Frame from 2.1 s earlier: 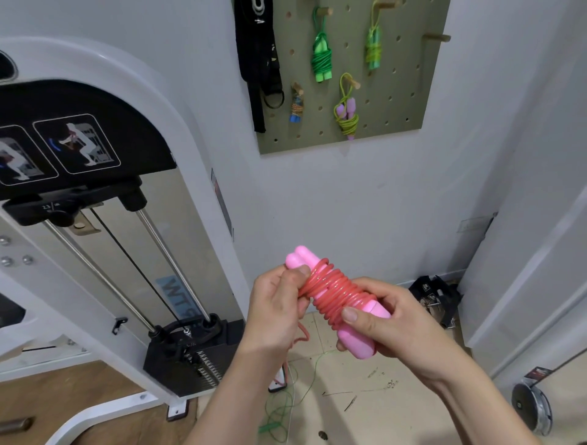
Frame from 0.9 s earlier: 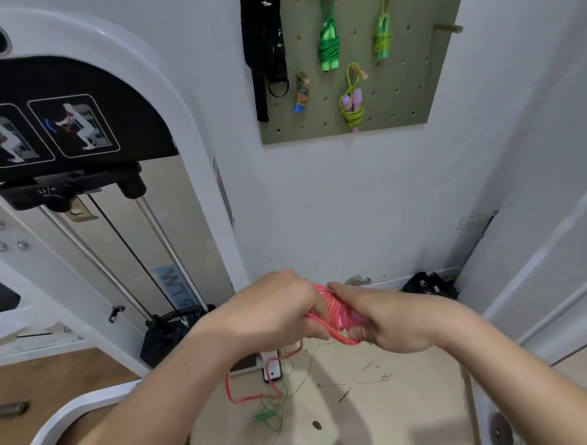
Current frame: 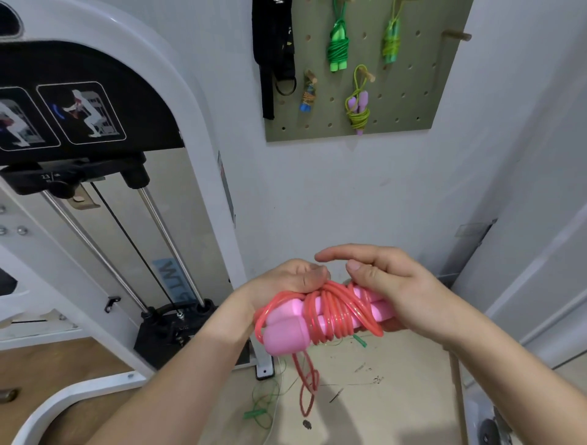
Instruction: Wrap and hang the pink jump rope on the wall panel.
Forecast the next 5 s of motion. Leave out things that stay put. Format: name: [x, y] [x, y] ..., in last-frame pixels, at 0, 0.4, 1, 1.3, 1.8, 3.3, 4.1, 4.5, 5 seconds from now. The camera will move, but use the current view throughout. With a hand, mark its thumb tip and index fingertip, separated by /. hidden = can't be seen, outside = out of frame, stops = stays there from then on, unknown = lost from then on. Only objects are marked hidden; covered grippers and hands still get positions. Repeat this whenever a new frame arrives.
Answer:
pink jump rope: [328, 315] [337, 275] [341, 291] [330, 328] [355, 279] [338, 296] [313, 306] [357, 277] [349, 272]
left hand: [341, 276]/[325, 294] [327, 285]/[344, 296] [310, 346]/[312, 335] [347, 304]/[324, 299] [331, 277]/[339, 280] [332, 298]/[323, 296] [327, 272]/[313, 282] [318, 302]/[325, 261] [342, 296]/[310, 232]
right hand: [338, 258]/[315, 263] [357, 248]/[334, 260] [354, 265]/[360, 288] [337, 280]/[358, 310] [371, 235]/[378, 259] [346, 299]/[333, 276] [312, 282]/[312, 264] [355, 258]/[333, 266] [346, 256]/[327, 256]

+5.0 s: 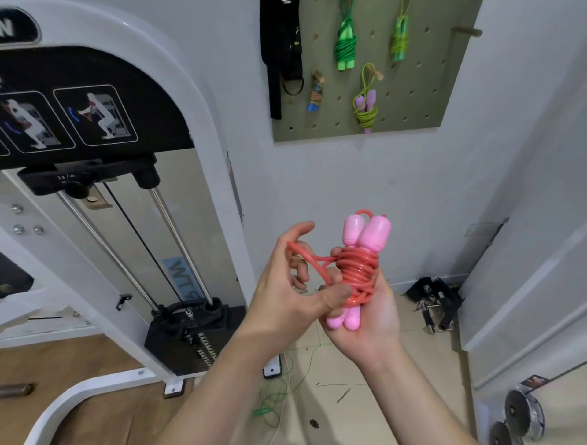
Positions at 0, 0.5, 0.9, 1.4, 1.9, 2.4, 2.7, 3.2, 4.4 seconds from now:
pink jump rope: [358, 271] [347, 278] [358, 270] [356, 277] [355, 276] [342, 284] [332, 282] [361, 272] [347, 275]
left hand: [351, 294]/[319, 231] [275, 215]/[277, 205] [314, 294]/[297, 233] [298, 270]/[303, 276] [327, 325]/[335, 274] [300, 241]/[289, 262] [302, 235]/[305, 249] [310, 297]/[313, 243] [308, 250]/[319, 253]
right hand: [354, 255]/[336, 254] [345, 260]/[324, 261] [357, 255]/[339, 258] [357, 260]/[334, 268] [349, 257]/[340, 273] [344, 263]/[325, 287] [344, 261]/[324, 280] [358, 257]/[339, 271] [355, 253]/[336, 265]

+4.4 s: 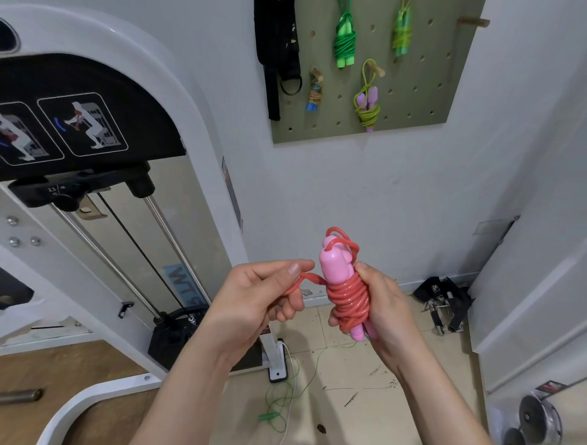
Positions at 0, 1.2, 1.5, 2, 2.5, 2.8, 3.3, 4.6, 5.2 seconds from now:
pink jump rope: [347, 292] [334, 298] [334, 301] [332, 307] [331, 285] [335, 291] [324, 294] [342, 314] [443, 192]
left hand: [303, 268]/[316, 269] [308, 253]/[317, 229] [289, 270]/[316, 244] [298, 275]/[314, 260] [322, 278]/[323, 266] [324, 277]/[320, 275] [309, 294]/[301, 293] [352, 236]/[324, 250] [398, 135]/[381, 157]
right hand: [356, 266]/[336, 279] [336, 271]/[322, 297] [336, 275]/[324, 298] [329, 279]/[326, 304] [336, 272]/[348, 290] [338, 278]/[354, 295] [323, 283]/[338, 289] [324, 298]/[319, 279] [410, 192]/[392, 179]

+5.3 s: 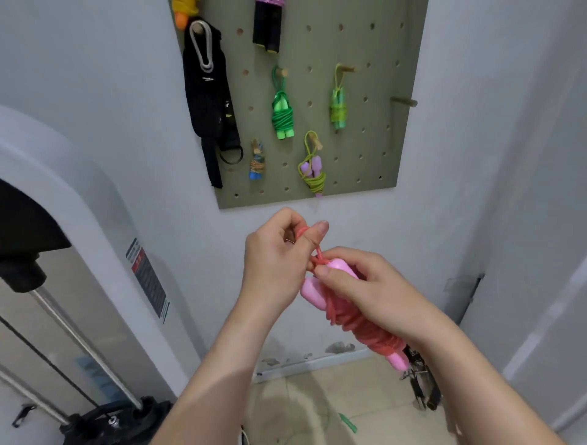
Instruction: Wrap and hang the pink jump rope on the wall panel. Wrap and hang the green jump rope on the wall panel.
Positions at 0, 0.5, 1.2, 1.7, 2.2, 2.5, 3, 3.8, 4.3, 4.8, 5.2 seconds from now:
pink jump rope: [349, 312] [365, 176] [360, 84] outside outside outside outside [394, 83] stops
left hand: [320, 223]/[300, 245] [342, 188]/[339, 177] [351, 132]/[338, 126] [412, 1]/outside outside outside outside [354, 100]/[365, 96] [269, 298]/[286, 296] outside outside
right hand: [313, 275]/[308, 278] [339, 188]/[334, 191] [347, 116]/[348, 134] [424, 12]/[422, 22] outside outside/[404, 5] [417, 9]/[416, 13] [356, 92]/[350, 93] [284, 263]/[277, 271] [260, 429]/[252, 433] outside

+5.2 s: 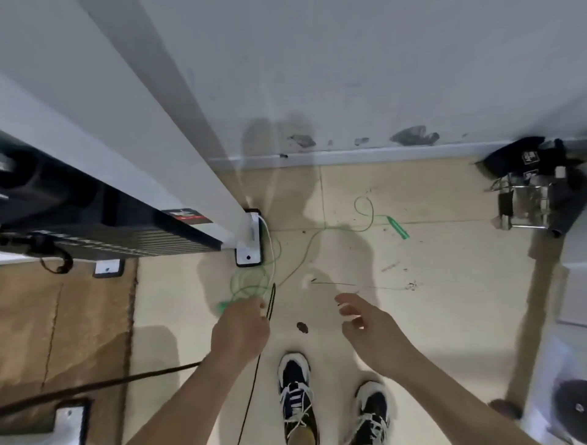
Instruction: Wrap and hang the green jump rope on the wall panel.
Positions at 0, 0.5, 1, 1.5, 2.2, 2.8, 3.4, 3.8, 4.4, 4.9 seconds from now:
green jump rope: [271, 275] [272, 278] [278, 274] [449, 71] hidden hidden hidden hidden hidden hidden
left hand: [255, 314]/[263, 306] [257, 281]/[265, 279] [273, 260]/[277, 260] unknown
right hand: [348, 323]/[333, 299] [322, 281]/[313, 270] [270, 282]/[264, 251] [527, 142]/[519, 150] unknown

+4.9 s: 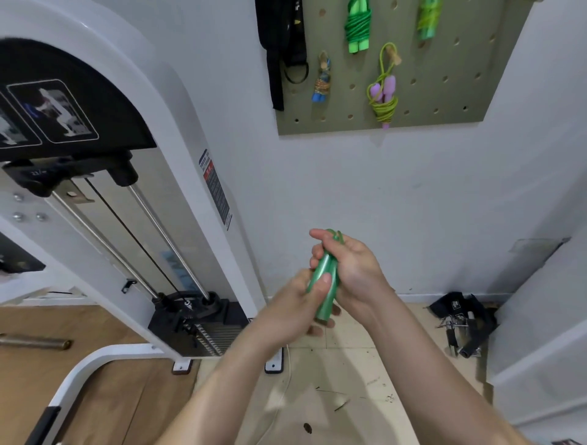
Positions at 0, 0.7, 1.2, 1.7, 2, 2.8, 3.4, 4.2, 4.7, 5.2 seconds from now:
green jump rope: [326, 278] [242, 254] [224, 255] [226, 258] [248, 248] [272, 272] [254, 250] [269, 274] [240, 261] [300, 223]
left hand: [331, 269]/[331, 277] [248, 267]/[264, 285] [219, 185]/[245, 211] [232, 191]/[245, 236] [241, 201]/[262, 220] [270, 263]/[262, 252] [276, 245]/[255, 256] [266, 260]/[266, 258] [264, 239]/[252, 251] [280, 250]/[298, 244]
right hand: [321, 237]/[309, 235] [234, 246]/[221, 264] [219, 241]/[207, 260] [210, 257]/[200, 265] [232, 244]/[224, 257] [251, 279]/[288, 277] [237, 266]/[263, 279] [268, 283]/[291, 289] [222, 279]/[266, 291] [319, 208]/[298, 239]

